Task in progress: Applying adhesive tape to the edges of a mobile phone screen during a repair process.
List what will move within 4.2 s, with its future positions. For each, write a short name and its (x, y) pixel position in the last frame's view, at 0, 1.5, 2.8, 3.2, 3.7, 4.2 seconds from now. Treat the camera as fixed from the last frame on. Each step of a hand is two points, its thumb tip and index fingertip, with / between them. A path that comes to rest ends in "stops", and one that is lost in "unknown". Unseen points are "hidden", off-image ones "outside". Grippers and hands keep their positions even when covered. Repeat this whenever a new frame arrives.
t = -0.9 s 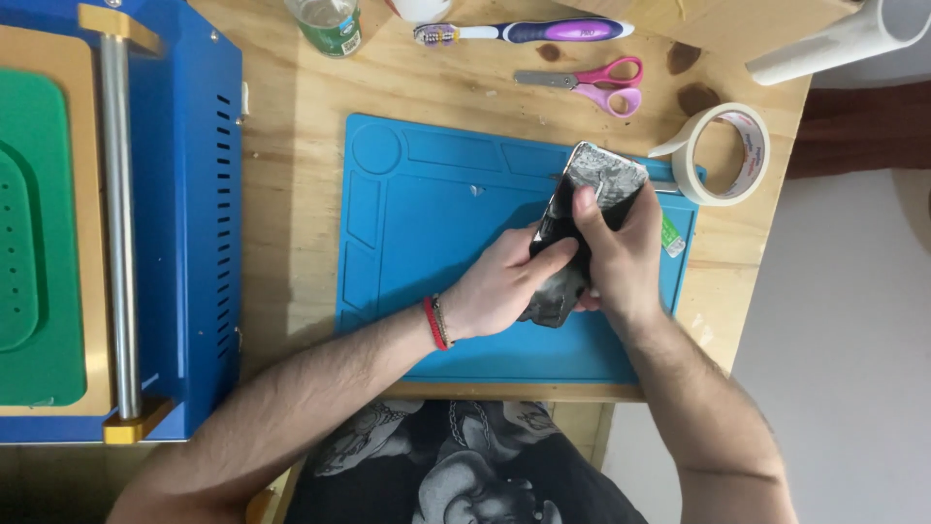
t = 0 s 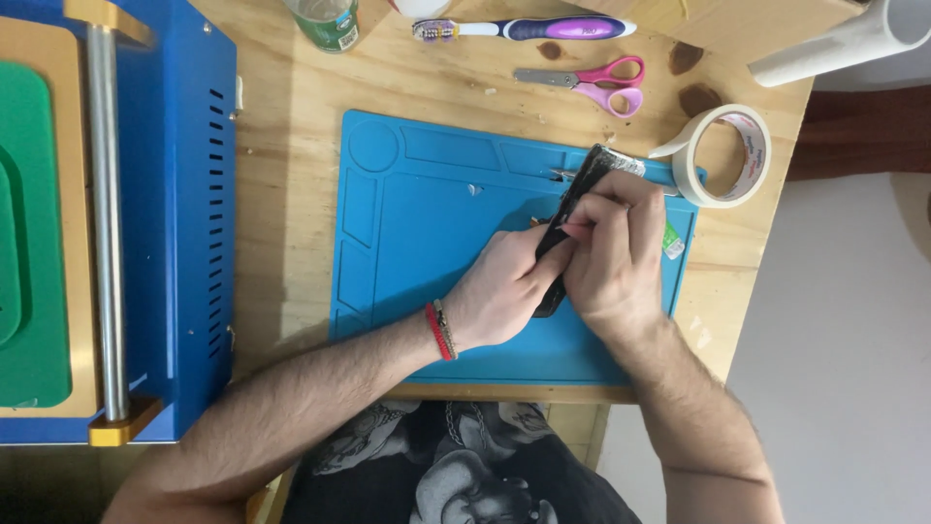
black smartphone with cracked screen: (577, 230) (578, 240) (575, 227) (567, 219) (582, 250) (581, 253)
left hand: (567, 232)/(567, 269) (590, 250)/(580, 302) (573, 236)/(599, 233) (564, 233)/(596, 226) (579, 261)/(583, 279) (581, 260)/(614, 261)
right hand: (571, 205)/(584, 215) (602, 182)/(596, 205) (652, 196)/(681, 198) (716, 170)/(708, 156) (578, 213)/(615, 169) (665, 231)/(643, 140)

